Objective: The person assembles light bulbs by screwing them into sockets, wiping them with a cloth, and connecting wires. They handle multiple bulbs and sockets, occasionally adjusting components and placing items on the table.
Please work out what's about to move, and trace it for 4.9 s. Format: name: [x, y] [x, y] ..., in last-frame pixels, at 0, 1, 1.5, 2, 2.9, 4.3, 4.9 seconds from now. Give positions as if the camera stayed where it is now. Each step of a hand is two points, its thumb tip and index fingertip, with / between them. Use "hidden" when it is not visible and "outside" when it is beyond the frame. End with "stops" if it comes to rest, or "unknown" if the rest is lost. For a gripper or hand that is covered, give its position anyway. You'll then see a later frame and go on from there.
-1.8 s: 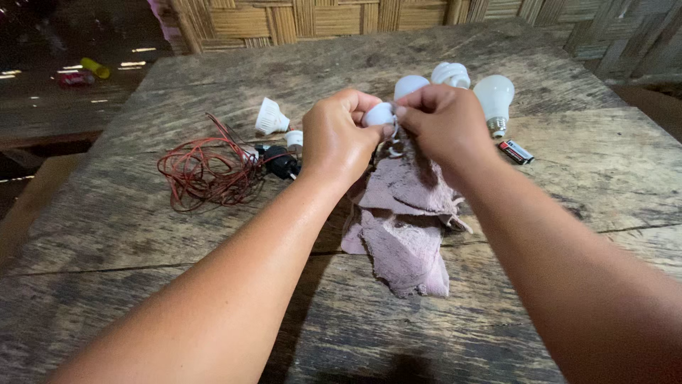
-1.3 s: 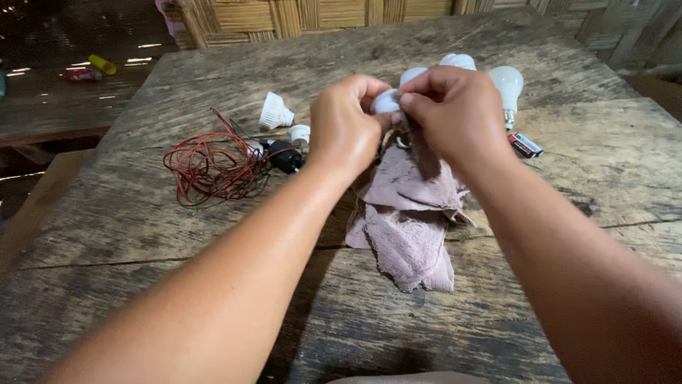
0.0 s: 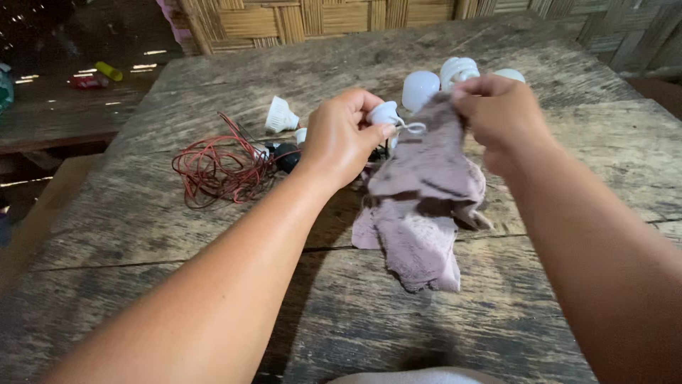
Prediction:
pink cloth: [421, 197] [416, 209] stops
left hand: [394, 128]/[388, 114] [400, 136]/[383, 127] [411, 136]/[384, 121] [411, 129]/[394, 123] [414, 135]/[401, 103] [384, 132]/[379, 107] [380, 129]/[377, 101]
right hand: [453, 92]/[451, 93] [401, 118]/[402, 120] [408, 116]/[408, 117] [419, 113]/[415, 111] [405, 99]/[403, 99] [431, 109]/[432, 109] [403, 120]/[402, 121]

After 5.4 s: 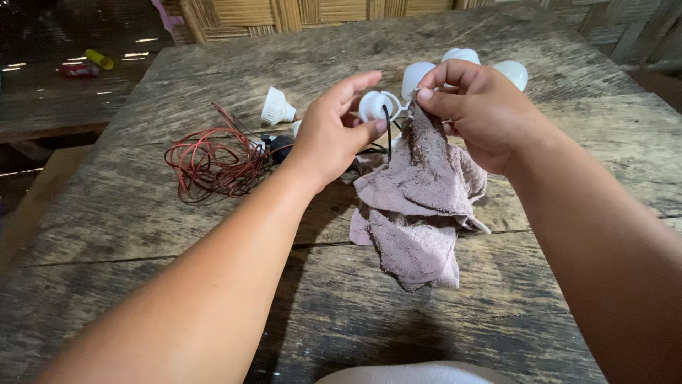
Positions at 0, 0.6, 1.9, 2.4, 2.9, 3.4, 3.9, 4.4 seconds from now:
white socket cap with hook: [375, 107] [379, 109] [399, 129] [395, 132] [399, 117] [401, 111] [408, 111] [398, 109]
left hand: [385, 127]/[380, 77] [392, 122]/[387, 87] [407, 129]/[416, 135] [393, 134]/[400, 108] [399, 104]/[395, 102] [403, 99]/[398, 97] [398, 86]/[395, 88] [375, 86]/[369, 97]
right hand: [421, 94]/[421, 92] [436, 73]/[437, 72] [407, 81]/[410, 78] [408, 114]/[410, 119] [412, 110]/[412, 117] [407, 95]/[406, 98] [426, 90]/[426, 87] [435, 88]/[430, 90]

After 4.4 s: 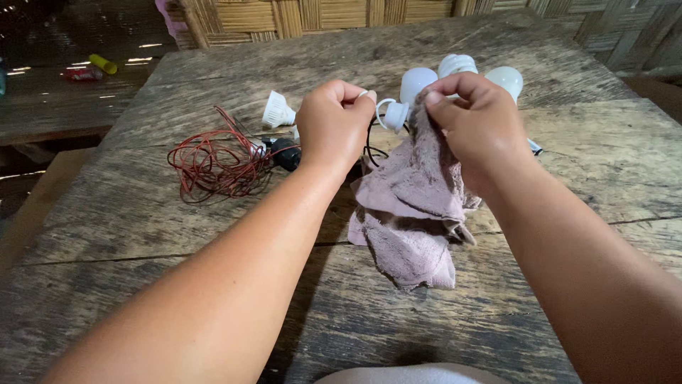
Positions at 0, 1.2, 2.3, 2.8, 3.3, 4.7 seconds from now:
white socket cap with hook: [394, 115] [392, 105] [393, 98] [395, 108] [394, 118] [384, 108]
left hand: [371, 93]/[366, 103] [399, 115]/[393, 97] [401, 101]/[397, 86] [402, 120]/[395, 112] [402, 129]/[393, 114] [396, 122]/[394, 111]
right hand: [430, 95]/[425, 97] [438, 84]/[438, 82] [422, 113]/[417, 113] [407, 84]/[411, 83] [406, 102]/[402, 100] [409, 105]/[402, 100]

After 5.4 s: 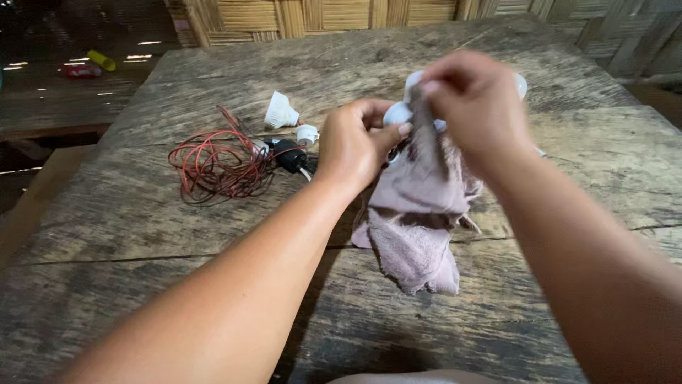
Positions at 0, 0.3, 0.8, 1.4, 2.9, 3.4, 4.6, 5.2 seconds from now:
pink cloth: [417, 203] [414, 203] [409, 217] [416, 198] [413, 213] [418, 209] [436, 195] [438, 204]
white socket cap with hook: [397, 115] [395, 111] [399, 123] [395, 109] [374, 107] [397, 112] [362, 97] [369, 95]
bundled black cable: hidden hidden hidden hidden hidden [362, 168] [362, 168] [359, 186]
left hand: [402, 131]/[398, 115] [398, 123]/[398, 104] [397, 124]/[402, 121] [389, 111]/[397, 104] [369, 110]/[367, 104] [399, 119]/[386, 91] [365, 105]/[360, 82] [369, 103]/[367, 88]
right hand: [427, 85]/[422, 79] [428, 85]/[428, 87] [410, 110]/[411, 108] [439, 87]/[441, 81] [400, 108]/[400, 104] [411, 103]/[417, 99] [475, 74]/[477, 71] [444, 95]/[428, 86]

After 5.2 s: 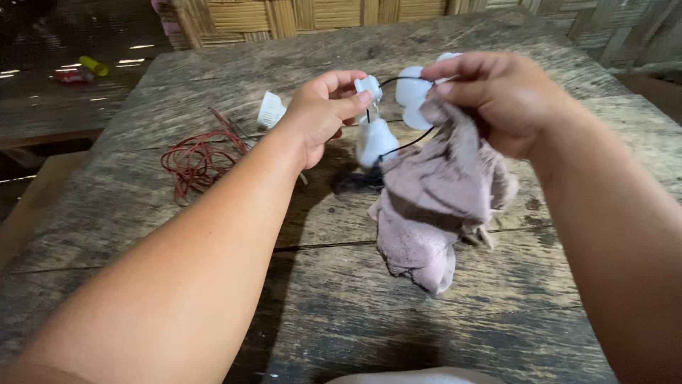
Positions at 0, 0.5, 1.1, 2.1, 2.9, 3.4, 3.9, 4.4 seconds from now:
pink cloth: [440, 197] [468, 199] [442, 188] [433, 208] [435, 187] [426, 205] [417, 202] [418, 199]
white socket cap with hook: [369, 89] [358, 108] [372, 103] [381, 109] [357, 110] [368, 112] stops
white bulb housing: [376, 144] [353, 151] [370, 162] [367, 170] [355, 168] [354, 168] [356, 172] hidden
bundled black cable: [360, 181] [395, 192] [388, 166] stops
left hand: [369, 97]/[366, 82] [360, 117]/[354, 97] [362, 96]/[364, 112] [375, 91]/[386, 113] [344, 100]/[359, 115] [358, 101]/[366, 123] [375, 115]/[376, 122] [378, 123]/[380, 122]
right hand: [444, 86]/[428, 78] [476, 94]/[472, 88] [456, 75]/[458, 77] [394, 105]/[399, 100] [469, 82]/[467, 75] [389, 124]/[382, 98] [383, 105]/[387, 101] [384, 107]/[386, 100]

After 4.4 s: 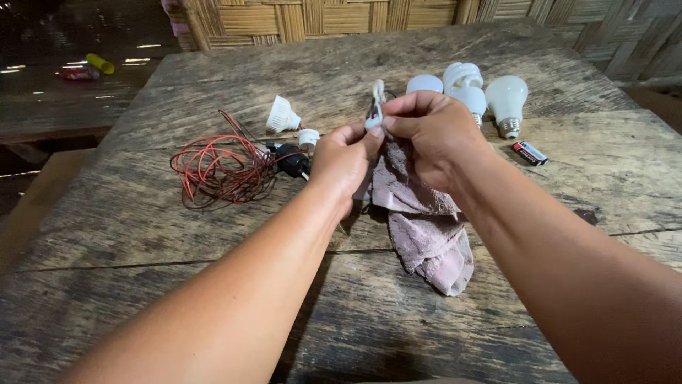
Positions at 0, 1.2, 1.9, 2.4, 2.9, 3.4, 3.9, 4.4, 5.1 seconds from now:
pink cloth: [419, 208] [503, 188] [478, 211] [461, 230] [456, 228] stops
white socket cap with hook: [374, 121] [359, 130] [352, 147] hidden hidden hidden hidden hidden [349, 143]
small battery: hidden [422, 166] [422, 166] [429, 162] [435, 158] [457, 153] [533, 134] [528, 143] hidden
left hand: [381, 132]/[383, 131] [361, 131]/[356, 134] [371, 156]/[333, 125] [387, 175]/[385, 120] [383, 163]/[370, 113] [396, 155]/[379, 109] [415, 140]/[400, 110] [406, 141]/[390, 111] [379, 176]/[364, 143]
right hand: [388, 117]/[391, 111] [553, 76]/[554, 71] [498, 161]/[493, 162] [453, 195]/[419, 180] [441, 163]/[427, 154] [467, 159]/[471, 154] [539, 145]/[546, 143] [514, 156]/[545, 141] [451, 167]/[445, 160]

